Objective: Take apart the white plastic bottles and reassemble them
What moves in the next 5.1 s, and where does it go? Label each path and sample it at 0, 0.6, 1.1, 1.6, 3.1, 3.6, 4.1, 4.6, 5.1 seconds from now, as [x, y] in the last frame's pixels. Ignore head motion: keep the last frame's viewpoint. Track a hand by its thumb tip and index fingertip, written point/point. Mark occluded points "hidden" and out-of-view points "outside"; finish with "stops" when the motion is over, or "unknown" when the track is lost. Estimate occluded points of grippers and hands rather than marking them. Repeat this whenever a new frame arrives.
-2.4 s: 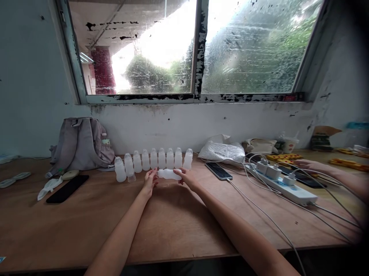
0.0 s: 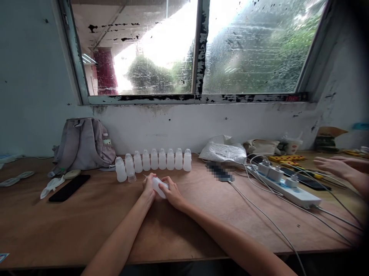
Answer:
white plastic baby bottle: [160, 189] [172, 172] [174, 173] [173, 174] [171, 179] [173, 179] [172, 179] [163, 179] [173, 172]
white bottle collar with nipple: [155, 181] [164, 166] [165, 168] [163, 171] [161, 179] [163, 180] [162, 180] [158, 171] [172, 164]
clear bottle cap: [132, 179] [132, 179] [132, 177] [149, 168] [156, 180] [160, 180] [159, 180] [157, 169] [172, 162]
left hand: [153, 171]/[154, 170] [144, 175]/[141, 168] [143, 175]/[141, 168] [145, 168]/[146, 167] [152, 172]/[152, 171] [155, 172]/[155, 170] [155, 172]/[155, 170] [155, 169]/[159, 175] [166, 184]/[167, 185]
right hand: [160, 184]/[161, 182] [176, 170]/[176, 171] [177, 169]/[176, 171] [177, 169]/[176, 171] [175, 174]/[175, 174] [178, 173]/[178, 175] [177, 173]/[177, 176] [166, 189]/[166, 180] [173, 180]/[175, 172]

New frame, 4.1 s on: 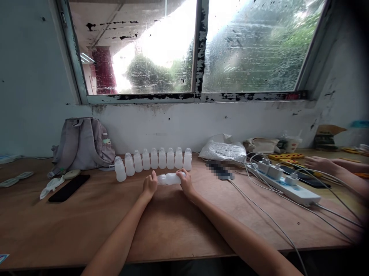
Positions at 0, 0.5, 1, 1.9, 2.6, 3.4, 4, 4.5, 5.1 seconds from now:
white plastic baby bottle: [172, 179] [165, 179] [174, 171] [197, 161] stops
white bottle collar with nipple: [163, 179] [159, 171] [172, 163] [197, 154] stops
clear bottle cap: [160, 179] [157, 169] [172, 161] [197, 152] stops
white plastic baby bottle: [121, 172] [121, 172] [121, 172] [121, 172] [121, 172] [121, 172] [121, 172] [141, 175] [168, 180]
clear bottle cap: [118, 159] [118, 159] [118, 159] [118, 159] [118, 159] [118, 159] [118, 159] [144, 167] [179, 177]
white bottle collar ring: [119, 163] [119, 163] [119, 163] [119, 163] [119, 163] [119, 163] [119, 163] [144, 169] [176, 178]
left hand: [155, 171]/[155, 169] [155, 168]/[159, 174] [167, 184]/[168, 184] [161, 184]/[161, 179] unknown
right hand: [177, 172]/[177, 175] [166, 188]/[166, 180] [173, 179]/[175, 172] [195, 170]/[199, 164] [194, 170]/[198, 164] [205, 170]/[208, 164] [172, 181]/[172, 181] [173, 181]/[172, 181] [180, 169]/[178, 174]

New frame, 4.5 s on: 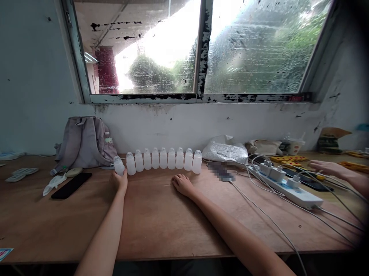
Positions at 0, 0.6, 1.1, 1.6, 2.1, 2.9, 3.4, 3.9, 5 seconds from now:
white plastic baby bottle: [143, 174] [169, 180] [166, 180] [168, 177] [159, 177] [169, 180] [159, 176] [163, 174] [160, 171]
clear bottle cap: [146, 166] [180, 177] [179, 175] [181, 174] [188, 174] hidden hidden hidden hidden
white bottle collar ring: [145, 168] [177, 178] [175, 176] [177, 175] [167, 173] [176, 176] [167, 164] [166, 164] [178, 171]
clear silicone nipple: hidden hidden hidden hidden [172, 171] [170, 164] [169, 159] [168, 159] [181, 167]
right hand: [174, 181]/[172, 181] [181, 170]/[179, 174] [181, 167]/[182, 176] [179, 167]/[180, 166] [185, 171]/[188, 172] [176, 167]/[179, 176] [177, 167]/[177, 164] [186, 168]/[184, 167] [182, 164]/[181, 165]

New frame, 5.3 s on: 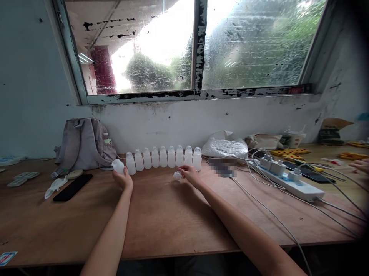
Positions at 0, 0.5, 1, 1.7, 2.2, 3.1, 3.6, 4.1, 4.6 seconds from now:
white bottle collar ring: [177, 176] [177, 180] [176, 181] [175, 182] [167, 180] [145, 176] [143, 177] stops
clear silicone nipple: [179, 172] [178, 176] [178, 177] [177, 178] [169, 177] [174, 178] [168, 178] stops
right hand: [178, 168]/[178, 170] [176, 176]/[177, 175] [176, 178]/[177, 177] [173, 179]/[179, 180] [169, 176]/[170, 177] [179, 177]/[176, 173] [174, 181]/[168, 180] [171, 180]/[169, 179] [172, 179]/[170, 177]

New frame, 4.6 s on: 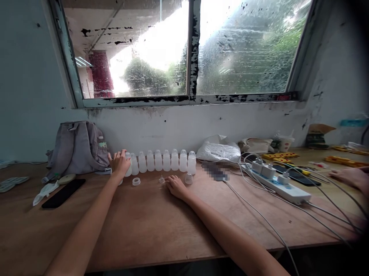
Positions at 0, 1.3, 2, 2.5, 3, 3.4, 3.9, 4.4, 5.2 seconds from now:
white plastic baby bottle: [127, 167] [162, 189] [162, 200] [159, 190] [160, 190] [164, 192] [164, 196] [162, 195] [159, 193]
clear bottle cap: [126, 154] [169, 171] [181, 165] [182, 171] [182, 178] stops
white bottle collar ring: [127, 157] [166, 177] [171, 186] [162, 176] [163, 176] [166, 180] [167, 183] [167, 181] [165, 178]
clear silicone nipple: hidden hidden [176, 181] [163, 170] [165, 171] hidden hidden hidden [168, 172]
left hand: [130, 157]/[128, 152] [168, 184]/[168, 187] [164, 191]/[175, 194] [161, 182]/[168, 181] [167, 187]/[166, 183] [172, 192]/[168, 184] [170, 192]/[169, 194] [165, 185]/[171, 192] [165, 186]/[167, 189]
right hand: [167, 183]/[165, 181] [170, 167]/[168, 172] [180, 161]/[178, 160] unknown

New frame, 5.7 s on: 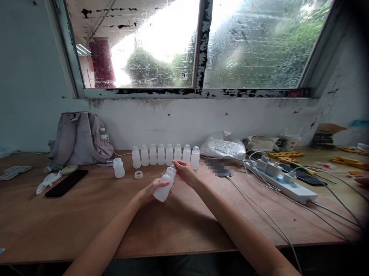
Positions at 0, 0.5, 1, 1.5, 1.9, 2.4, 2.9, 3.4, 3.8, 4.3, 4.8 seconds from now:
white plastic baby bottle: [164, 187] [157, 180] [149, 172] [130, 161] [128, 164] stops
white bottle collar ring: [171, 172] [173, 170] [171, 176] [168, 184] [166, 184] [166, 184] [164, 180] [163, 181] [163, 180] [158, 176] [148, 174]
clear silicone nipple: [174, 166] [175, 166] [173, 172] [169, 179] [167, 180] [167, 180] [166, 179] [165, 179] [165, 179] [168, 175] [171, 174]
left hand: [170, 182]/[172, 185] [164, 181]/[159, 164] [153, 169]/[151, 163] [133, 156]/[130, 154] [130, 160]/[127, 158] [129, 162]/[128, 154] [166, 185]/[165, 175] [166, 185]/[166, 179] [165, 185]/[168, 176] [160, 180]/[160, 172] [150, 175]/[150, 169]
right hand: [175, 162]/[173, 163] [177, 163]/[174, 163] [173, 168]/[171, 169] [168, 178]/[166, 178] [165, 183]/[166, 180] [165, 184]/[166, 181] [166, 183]/[165, 182] [166, 181]/[165, 183] [167, 180]/[163, 182] [171, 174]/[168, 172] [173, 174]/[170, 171]

